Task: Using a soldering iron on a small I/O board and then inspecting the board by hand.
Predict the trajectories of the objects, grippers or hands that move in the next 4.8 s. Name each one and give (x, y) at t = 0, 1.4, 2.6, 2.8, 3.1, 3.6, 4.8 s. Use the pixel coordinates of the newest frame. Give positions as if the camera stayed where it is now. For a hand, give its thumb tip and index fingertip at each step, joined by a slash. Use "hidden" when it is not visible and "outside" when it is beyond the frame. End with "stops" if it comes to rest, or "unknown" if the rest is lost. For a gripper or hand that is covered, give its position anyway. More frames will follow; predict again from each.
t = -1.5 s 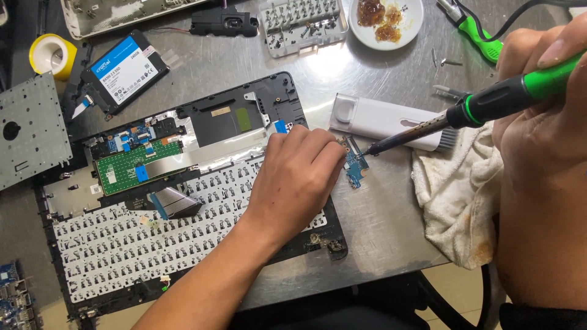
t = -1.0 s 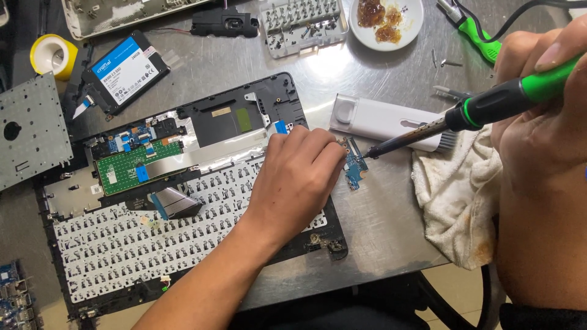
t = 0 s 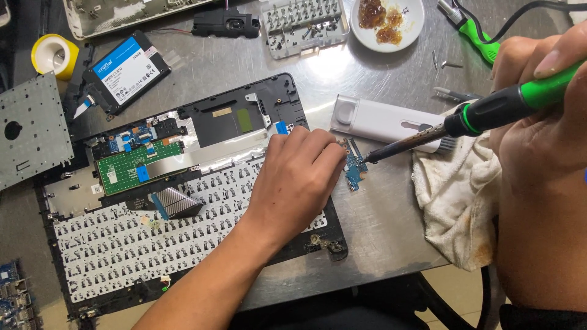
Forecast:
green and black soldering iron: (489, 112) (481, 120) (494, 110) (569, 61) outside outside outside
left hand: (344, 154)/(335, 158) (343, 164)/(335, 168) (342, 164)/(333, 168) (339, 164)/(332, 164) (337, 170)/(330, 170) (338, 174)/(330, 173) (339, 174)/(331, 174)
right hand: outside/(544, 73) outside/(540, 84) outside/(562, 66) outside outside outside outside

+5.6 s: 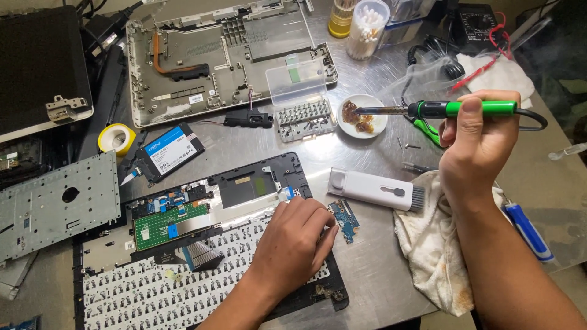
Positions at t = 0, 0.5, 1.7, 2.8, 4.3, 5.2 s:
green and black soldering iron: (433, 110) (443, 108) (465, 113) (443, 148) (436, 154) (430, 157)
left hand: (336, 226)/(330, 225) (336, 226)/(329, 226) (331, 227)/(326, 229) (326, 214)/(324, 212) (329, 214)/(325, 216) (330, 215)/(327, 218)
right hand: (473, 98)/(472, 104) (490, 96)/(485, 104) (528, 91)/(494, 107) (496, 110)/(473, 129) (483, 114)/(461, 130) (474, 118)/(453, 133)

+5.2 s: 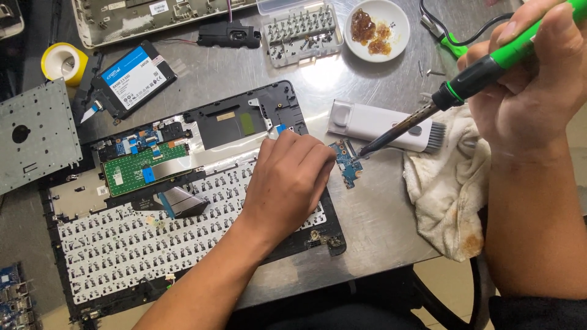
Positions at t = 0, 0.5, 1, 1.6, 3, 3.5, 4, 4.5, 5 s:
green and black soldering iron: (471, 81) (470, 80) (471, 80) (466, 83) (452, 89) (454, 89) outside outside outside
yellow spool of solder wire: hidden hidden hidden hidden hidden hidden hidden (307, 193) (315, 207)
left hand: (331, 158)/(327, 161) (332, 158)/(327, 162) (331, 160)/(327, 161) (330, 160)/(323, 162) (329, 160)/(321, 165) (326, 162)/(322, 163) (328, 163)/(324, 155) (339, 184)/(331, 165) (340, 200)/(340, 182)
right hand: (561, 11)/(509, 45) (560, 10)/(511, 46) (562, 13)/(514, 43) (553, 13)/(512, 40) (525, 20)/(492, 42) (525, 19)/(495, 43) outside outside unknown

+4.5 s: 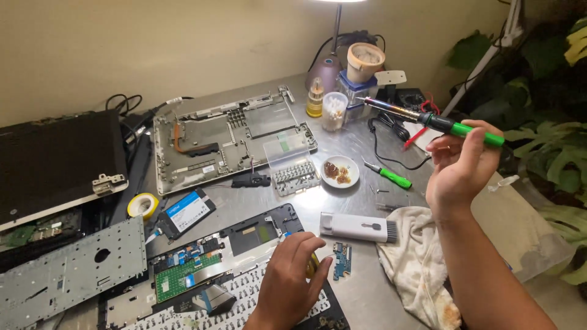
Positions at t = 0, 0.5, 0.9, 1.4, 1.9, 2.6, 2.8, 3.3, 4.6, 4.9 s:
green and black soldering iron: (437, 123) (429, 35) (394, 41) (390, 41) hidden hidden hidden hidden hidden hidden
left hand: (331, 258)/(323, 245) (333, 269)/(331, 254) (332, 268)/(329, 256) (330, 265)/(327, 259) (322, 259)/(321, 262) stops
right hand: (483, 129)/(466, 127) (464, 10)/(453, 25) (406, 9)/(408, 24) (396, 16)/(400, 34) (412, 149)/(414, 150) (346, 261)/(339, 249) (346, 263)/(338, 249) (347, 266)/(338, 255) (346, 272)/(342, 259) (357, 268)/(357, 258)

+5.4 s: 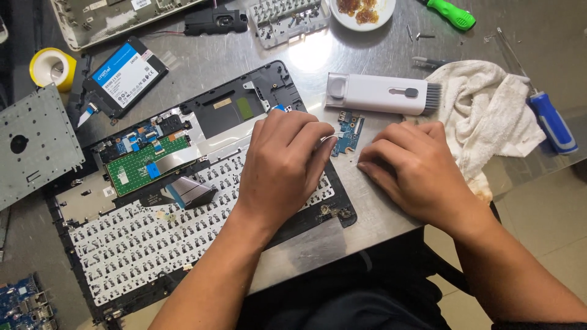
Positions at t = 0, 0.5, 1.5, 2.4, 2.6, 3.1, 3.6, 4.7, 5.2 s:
small blue I/O board: (348, 133) (348, 133) (348, 133) (348, 133) (348, 133) (348, 133) (348, 133) (346, 134) (418, 106)
yellow spool of solder wire: hidden hidden hidden hidden hidden (305, 157) (302, 159) (293, 161) (296, 169)
left hand: (333, 136)/(327, 134) (330, 139)/(325, 139) (326, 142)/(327, 138) (323, 138)/(324, 134) (324, 136)/(324, 132) (333, 138)/(333, 136) (332, 136)/(334, 134) (323, 136)/(327, 134) (290, 151)/(303, 145)
right hand: (358, 162)/(367, 160) (366, 168)/(350, 163) (360, 169)/(367, 159) (356, 173)/(358, 166) (359, 166)/(362, 163) (351, 174)/(351, 164) (350, 172)/(357, 170) (347, 154)/(350, 120) (459, 123)/(438, 120)

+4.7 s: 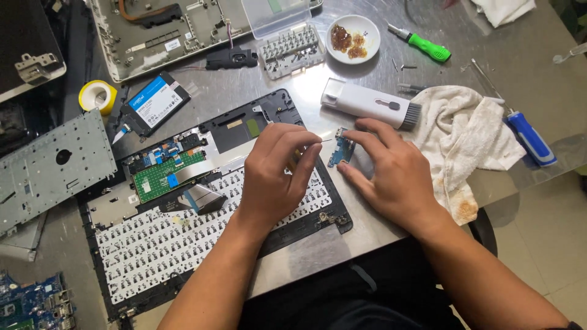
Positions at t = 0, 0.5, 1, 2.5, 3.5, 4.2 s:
small blue I/O board: (342, 148) (398, 119) (343, 147) (323, 143) (329, 136) (340, 130)
yellow spool of solder wire: (293, 163) (295, 169) (298, 176) (272, 144) hidden (267, 147)
left hand: (317, 143)/(321, 141) (288, 151)/(299, 147) (347, 176)/(330, 130) (313, 133)/(297, 112) (281, 122)/(289, 114) (306, 128)/(298, 126)
right hand: (343, 164)/(344, 135) (429, 130)/(410, 128) (372, 138)/(351, 153) (337, 113)/(338, 133) (348, 113)/(350, 103) (351, 110)/(353, 98)

